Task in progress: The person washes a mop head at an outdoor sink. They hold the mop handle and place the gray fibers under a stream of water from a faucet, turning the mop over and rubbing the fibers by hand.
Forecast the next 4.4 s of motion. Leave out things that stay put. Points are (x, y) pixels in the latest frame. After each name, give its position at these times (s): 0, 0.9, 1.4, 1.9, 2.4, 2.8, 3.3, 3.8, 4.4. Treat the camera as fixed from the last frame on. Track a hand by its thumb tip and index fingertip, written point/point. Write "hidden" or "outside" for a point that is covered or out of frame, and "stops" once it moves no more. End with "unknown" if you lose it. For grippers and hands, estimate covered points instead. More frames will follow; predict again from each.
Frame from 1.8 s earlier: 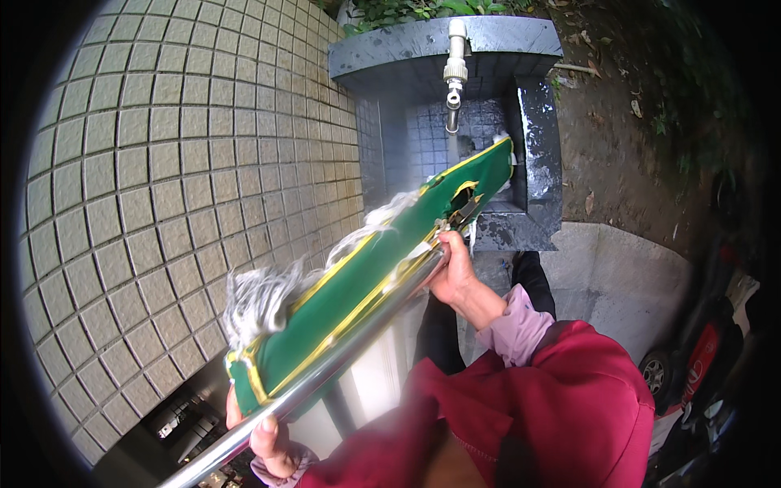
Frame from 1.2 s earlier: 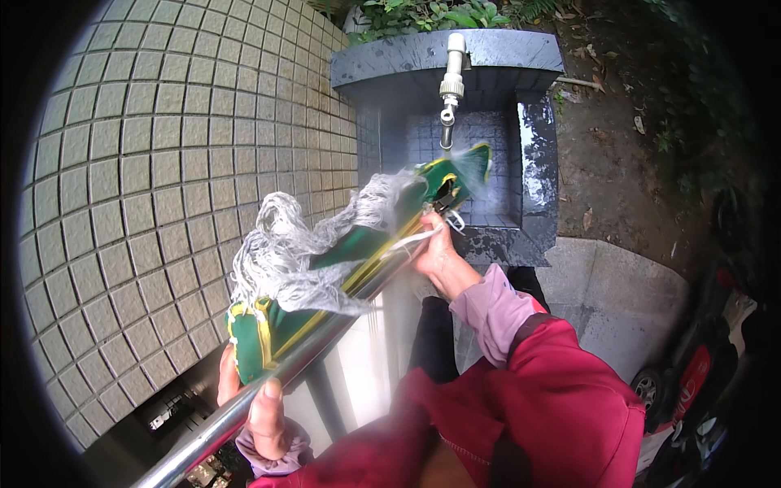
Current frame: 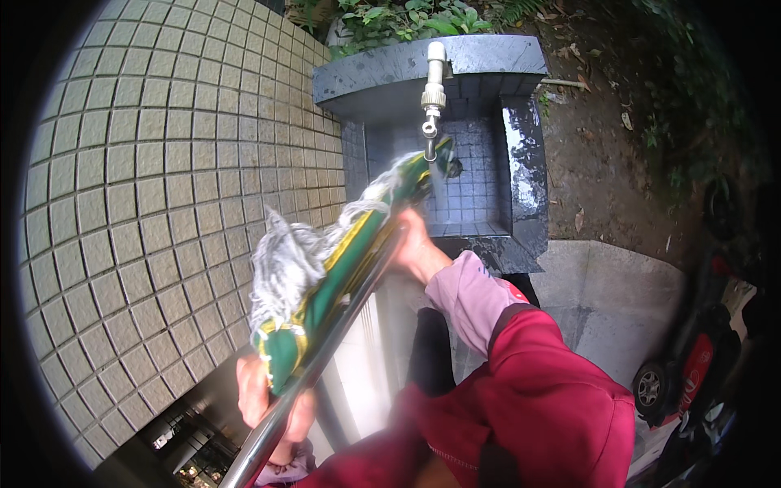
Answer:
green flat mop with gray fibers and metal handle: (354, 246) (321, 316) (309, 329) (385, 262) (389, 265) (384, 254) (393, 270) (353, 321) (356, 321)
left hand: (314, 398)/(273, 354) (235, 461)/(207, 430) (209, 473)/(176, 430) (299, 350)/(299, 330) (280, 361)/(270, 312) (306, 355)/(294, 326) (325, 375)/(315, 351) (257, 447)/(245, 417) (252, 447)/(248, 419)
right hand: (397, 209)/(379, 210) (355, 291)/(332, 290) (351, 302)/(330, 297) (429, 253)/(429, 256) (396, 226)/(389, 237) (388, 235)/(383, 245) (442, 232)/(436, 238) (393, 301)/(391, 304) (391, 312)/(386, 319)

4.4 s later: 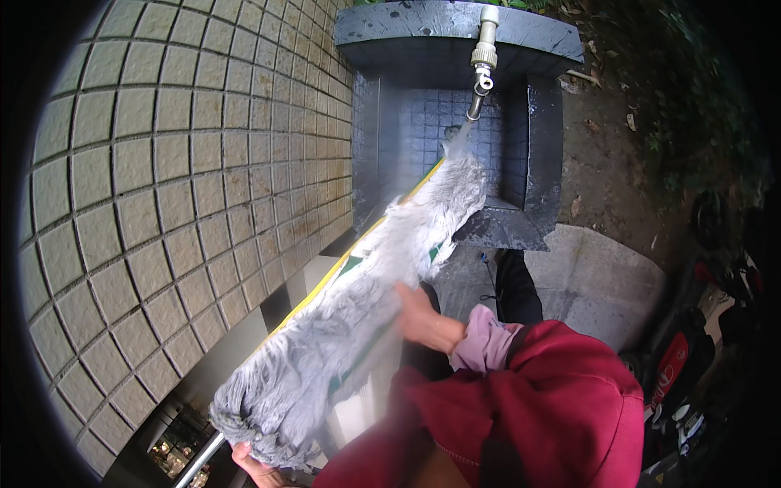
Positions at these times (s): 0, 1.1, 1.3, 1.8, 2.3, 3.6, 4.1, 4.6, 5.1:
green flat mop with gray fibers and metal handle: (360, 293) (446, 218) (420, 232) (431, 278) (395, 297) (412, 296) (418, 288) (408, 241) (364, 276)
left hand: (245, 446)/(236, 411) (419, 330)/(430, 293) (376, 341)/(375, 319) (401, 406)/(390, 390) (379, 421)/(358, 408) (378, 426)/(348, 399) (375, 432)/(336, 411) (351, 378)/(308, 340) (291, 433)/(252, 398)
right hand: (398, 284)/(389, 291) (484, 192)/(458, 192) (451, 202)/(430, 200) (455, 250)/(436, 249) (415, 255)/(403, 255) (440, 252)/(423, 251) (431, 245)/(428, 251) (455, 217)/(436, 227) (414, 228)/(388, 228)

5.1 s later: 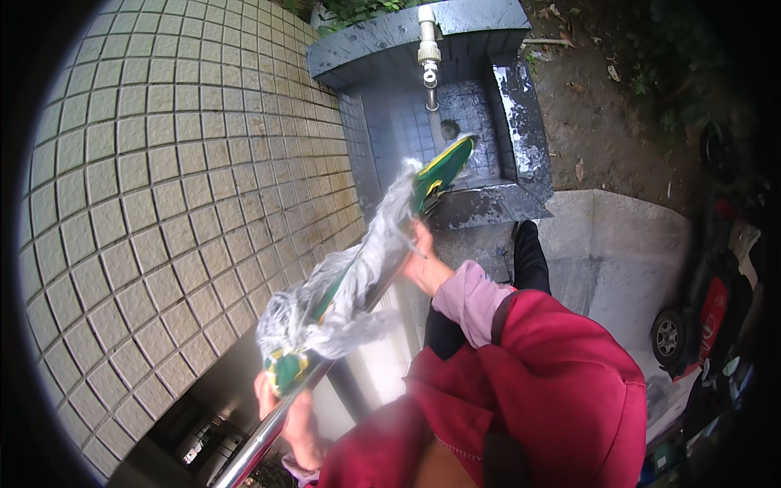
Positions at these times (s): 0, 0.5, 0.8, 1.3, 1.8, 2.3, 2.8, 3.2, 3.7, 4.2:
green flat mop with gray fibers and metal handle: (366, 259) (301, 328) (309, 335) (315, 311) (404, 221) (420, 244) (390, 222) (396, 220) (386, 244) (364, 279)
left hand: (305, 391)/(275, 366) outside/(193, 463) outside/(195, 461) (229, 477)/(200, 446) (338, 298)/(334, 290) (320, 340)/(293, 293) (298, 324)/(285, 306) (289, 326)/(287, 312) (290, 367)/(287, 350) (253, 439)/(249, 419)
right hand: (412, 215)/(391, 220) (352, 282)/(328, 287) (365, 283)/(337, 286) (364, 271)/(352, 274) (443, 197)/(430, 209) (432, 203)/(424, 210) (388, 195)/(382, 199) (442, 196)/(443, 202) (428, 205)/(428, 207) (411, 240)/(413, 240)

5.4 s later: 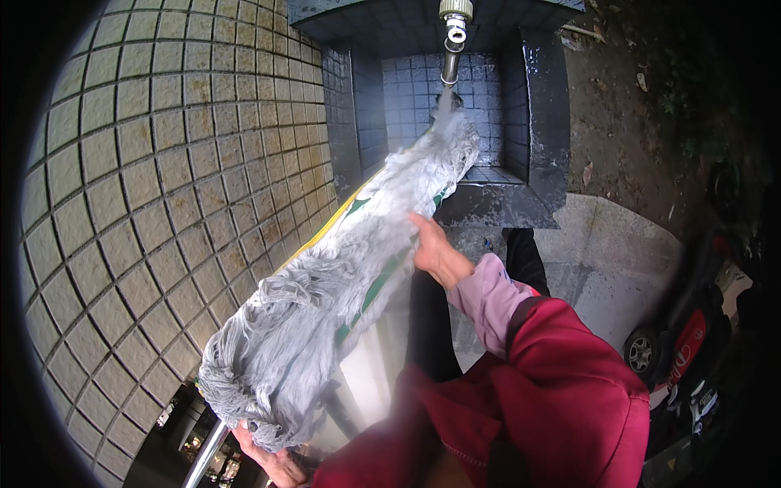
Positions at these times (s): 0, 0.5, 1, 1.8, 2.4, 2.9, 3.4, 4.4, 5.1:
green flat mop with gray fibers and metal handle: (351, 262) (330, 297) (384, 234) (395, 241) (366, 272) (342, 290) (338, 277) (368, 268) (365, 268)
left hand: (238, 426)/(231, 401) (225, 460)/(219, 440) (274, 393)/(282, 365) (334, 413)/(295, 382) (290, 432)/(260, 410) (284, 466)/(254, 444) (282, 455)/(247, 428) (292, 450)/(265, 427) (287, 436)/(259, 415)
right hand: (408, 212)/(403, 211) (373, 260)/(373, 253) (436, 175)/(427, 178) (439, 178)/(416, 177) (430, 214)/(414, 210) (392, 231)/(379, 230) (391, 225)/(382, 225) (419, 213)/(406, 213) (422, 213)/(408, 214)

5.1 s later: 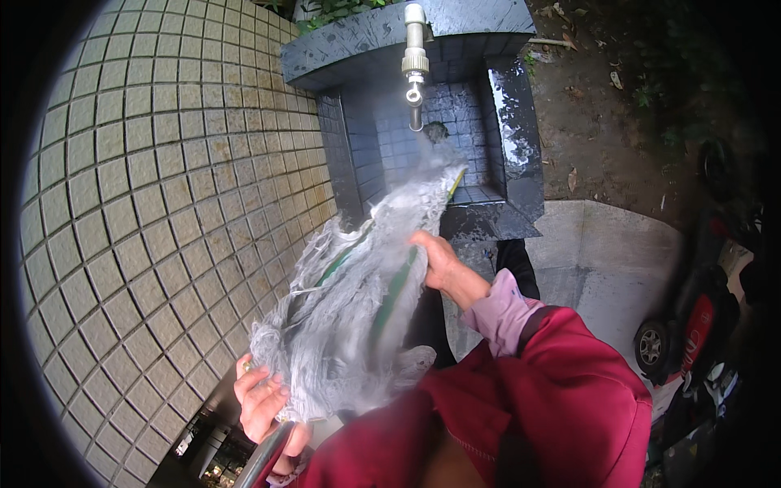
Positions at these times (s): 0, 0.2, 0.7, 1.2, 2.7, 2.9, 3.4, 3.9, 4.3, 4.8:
green flat mop with gray fibers and metal handle: (364, 281) (368, 269) (364, 277) (361, 247) (352, 267) (373, 254) (320, 281) (291, 267) (367, 254) (359, 260)
left hand: (305, 407)/(284, 389) (311, 407)/(280, 378) (313, 420)/(279, 393) (274, 386)/(262, 361) (253, 407)/(239, 378) (301, 377)/(294, 350) (292, 453)/(242, 418) (276, 460)/(241, 429) (283, 428)/(268, 401) (301, 430)/(267, 405)
right hand: (410, 236)/(400, 237) (409, 232)/(401, 233) (395, 232)/(388, 237) (420, 203)/(407, 217) (398, 228)/(394, 228) (435, 208)/(424, 208) (371, 219)/(365, 221) (344, 217)/(342, 222) (410, 213)/(406, 213) (419, 216)/(410, 212)

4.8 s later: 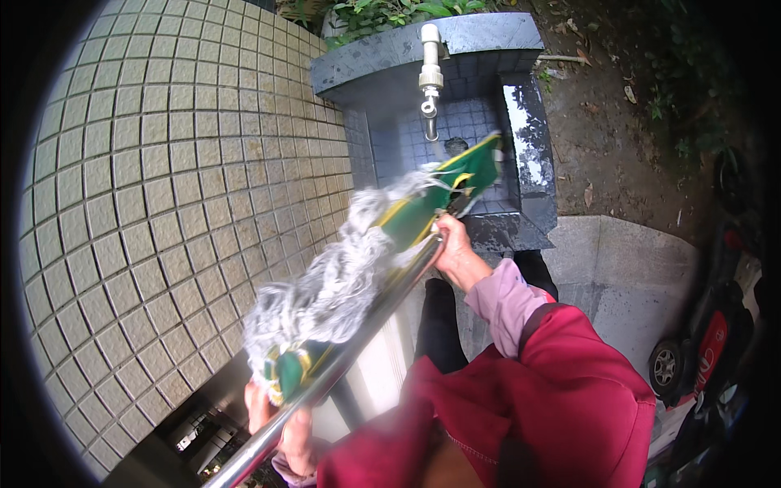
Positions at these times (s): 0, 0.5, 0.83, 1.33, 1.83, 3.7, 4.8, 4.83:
green flat mop with gray fibers and metal handle: (372, 256) (339, 263) (368, 260) (309, 320) (309, 315) (364, 273) (391, 265) (395, 268)
left hand: (302, 406)/(273, 381) (292, 427)/(264, 405) (314, 397)/(293, 380) (216, 452)/(196, 428) (211, 463)/(194, 437) (267, 399)/(254, 368) (315, 364)/(319, 328) (319, 365)/(323, 325)
right hand: (432, 223)/(424, 219) (383, 234)/(374, 232) (412, 229)/(402, 233) (342, 306)/(328, 303) (343, 312)/(336, 307) (411, 247)/(411, 251) (449, 243)/(423, 245) (451, 235)/(421, 237)

